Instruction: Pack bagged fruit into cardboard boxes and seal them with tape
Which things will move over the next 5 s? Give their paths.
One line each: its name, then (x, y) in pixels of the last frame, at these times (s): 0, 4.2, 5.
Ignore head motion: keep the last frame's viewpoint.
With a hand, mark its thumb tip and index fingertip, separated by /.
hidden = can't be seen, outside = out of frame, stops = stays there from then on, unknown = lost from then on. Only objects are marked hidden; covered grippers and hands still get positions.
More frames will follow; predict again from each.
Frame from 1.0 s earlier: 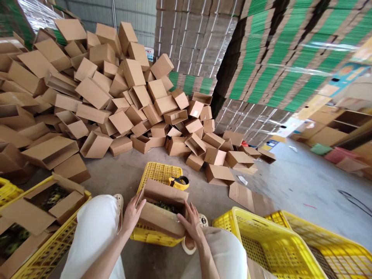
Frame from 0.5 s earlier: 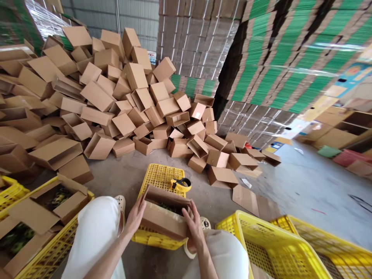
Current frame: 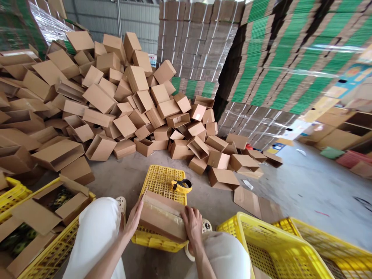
left hand: (135, 205)/(138, 196) (143, 203)/(146, 204) (146, 209)/(143, 200)
right hand: (184, 210)/(185, 207) (193, 235)/(184, 221) (186, 203)/(192, 194)

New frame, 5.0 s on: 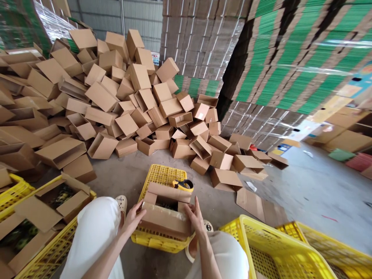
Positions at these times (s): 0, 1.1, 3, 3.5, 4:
cardboard box of bagged fruit: (166, 212) (164, 218) (157, 219) (157, 217) (157, 214)
left hand: (146, 209)/(143, 200) (144, 207)/(139, 205) (141, 204)/(141, 201) (137, 204)/(141, 201) (139, 219)/(144, 209)
right hand: (187, 204)/(193, 195) (180, 215)/(181, 205) (166, 226)/(164, 233) (166, 221)/(165, 210) (171, 194)/(169, 181)

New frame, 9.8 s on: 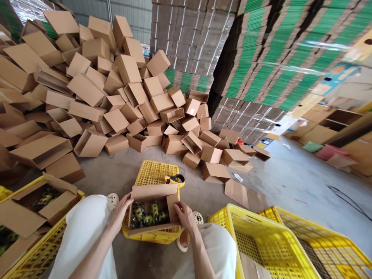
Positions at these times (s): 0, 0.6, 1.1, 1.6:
right hand: (176, 205)/(173, 206) (185, 220)/(180, 213) (177, 208)/(177, 187) (175, 201)/(174, 200)

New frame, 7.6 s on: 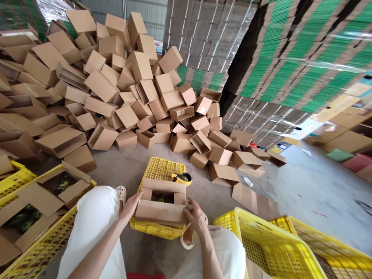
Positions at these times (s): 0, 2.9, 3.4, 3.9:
left hand: (142, 199)/(145, 193) (133, 195)/(136, 193) unknown

